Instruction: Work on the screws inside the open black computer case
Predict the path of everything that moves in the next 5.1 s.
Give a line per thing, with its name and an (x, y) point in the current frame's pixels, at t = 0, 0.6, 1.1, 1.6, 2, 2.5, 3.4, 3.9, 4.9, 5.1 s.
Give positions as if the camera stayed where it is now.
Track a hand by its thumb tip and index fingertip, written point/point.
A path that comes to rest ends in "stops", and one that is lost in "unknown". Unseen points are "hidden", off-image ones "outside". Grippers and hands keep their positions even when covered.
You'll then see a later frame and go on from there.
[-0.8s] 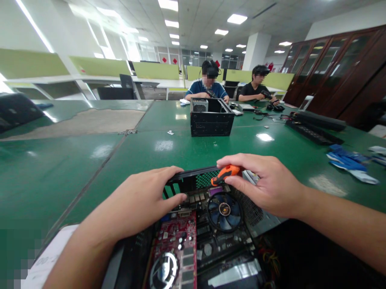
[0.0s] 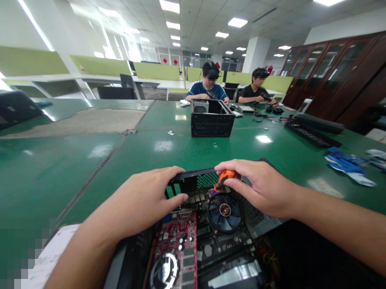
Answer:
orange and black screwdriver: (223, 179) (224, 180) (223, 183) (259, 189) (256, 192) (254, 193) (231, 209) (230, 207) (231, 206) (225, 181)
right hand: (223, 179)/(210, 175) (219, 181)/(211, 175) (221, 184)/(217, 181) (254, 183)/(263, 194) (253, 187)/(258, 198) (252, 185)/(254, 198) (237, 215)/(224, 210) (234, 212)/(220, 208) (221, 219)/(224, 207) (229, 183)/(214, 177)

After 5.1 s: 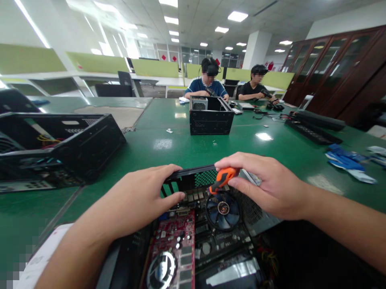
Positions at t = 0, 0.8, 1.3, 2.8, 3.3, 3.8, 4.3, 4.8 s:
orange and black screwdriver: (221, 180) (220, 177) (220, 176) (244, 195) (244, 196) (251, 210) (240, 206) (228, 211)
right hand: (226, 182)/(210, 176) (224, 177)/(209, 172) (225, 176)/(210, 171) (248, 197)/(238, 203) (249, 198)/(238, 204) (258, 215)/(253, 227) (235, 210)/(226, 207) (230, 221)/(216, 213)

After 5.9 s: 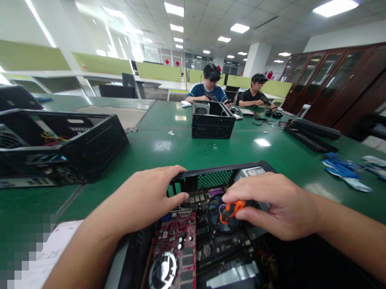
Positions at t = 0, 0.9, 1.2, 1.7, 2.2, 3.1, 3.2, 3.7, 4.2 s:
orange and black screwdriver: (230, 210) (225, 213) (223, 180) (225, 179) (224, 180) (225, 183) (224, 184) (246, 170) (259, 175)
right hand: (232, 220)/(219, 211) (227, 219)/(203, 208) (228, 182)/(214, 178) (230, 176)/(215, 174) (227, 178)/(214, 177) (224, 186)/(218, 184) (224, 186)/(216, 184) (237, 168)/(225, 163) (255, 182)/(260, 182)

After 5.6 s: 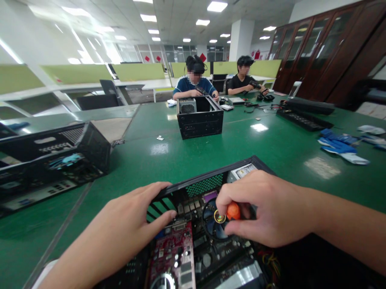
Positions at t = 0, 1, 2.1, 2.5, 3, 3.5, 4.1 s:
orange and black screwdriver: (233, 212) (217, 229) (209, 188) (208, 189) (237, 190) (235, 205) (240, 214)
right hand: (228, 224)/(226, 224) (206, 252)/(200, 234) (208, 191)/(197, 189) (210, 190)/(192, 185) (237, 196)/(231, 202) (239, 208)/(233, 215) (247, 220)/(240, 233)

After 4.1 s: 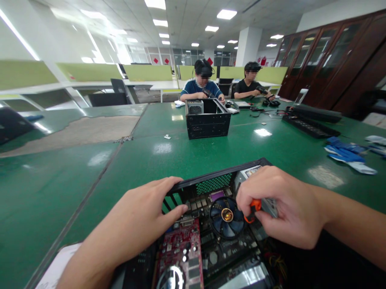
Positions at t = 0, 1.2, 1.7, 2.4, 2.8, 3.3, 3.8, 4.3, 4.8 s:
orange and black screwdriver: (253, 210) (245, 212) (239, 218) (237, 219) (235, 216) (235, 215) (234, 216) (236, 215) (204, 186)
right hand: (259, 216)/(253, 226) (236, 228)/(230, 223) (237, 225)/(230, 227) (228, 233)/(226, 219) (227, 228)/(226, 216) (227, 235)/(226, 214) (227, 229)/(222, 215) (224, 239)/(221, 221) (192, 199)/(187, 193)

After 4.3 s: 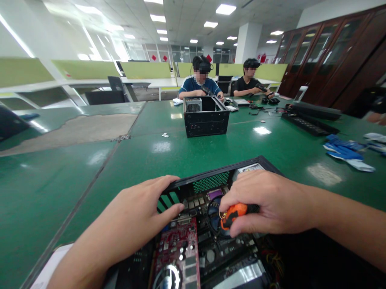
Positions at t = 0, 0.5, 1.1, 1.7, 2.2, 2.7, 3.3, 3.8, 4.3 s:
orange and black screwdriver: (233, 214) (200, 184) (210, 177) (208, 179) (206, 183) (205, 183) (211, 209) (211, 214) (212, 214)
right hand: (220, 239)/(217, 220) (187, 198)/(183, 192) (198, 176)/(201, 178) (195, 180)/(198, 180) (201, 181)/(185, 178) (197, 185)/(189, 182) (207, 210)/(197, 216) (210, 216)/(198, 227) (212, 217)/(201, 229)

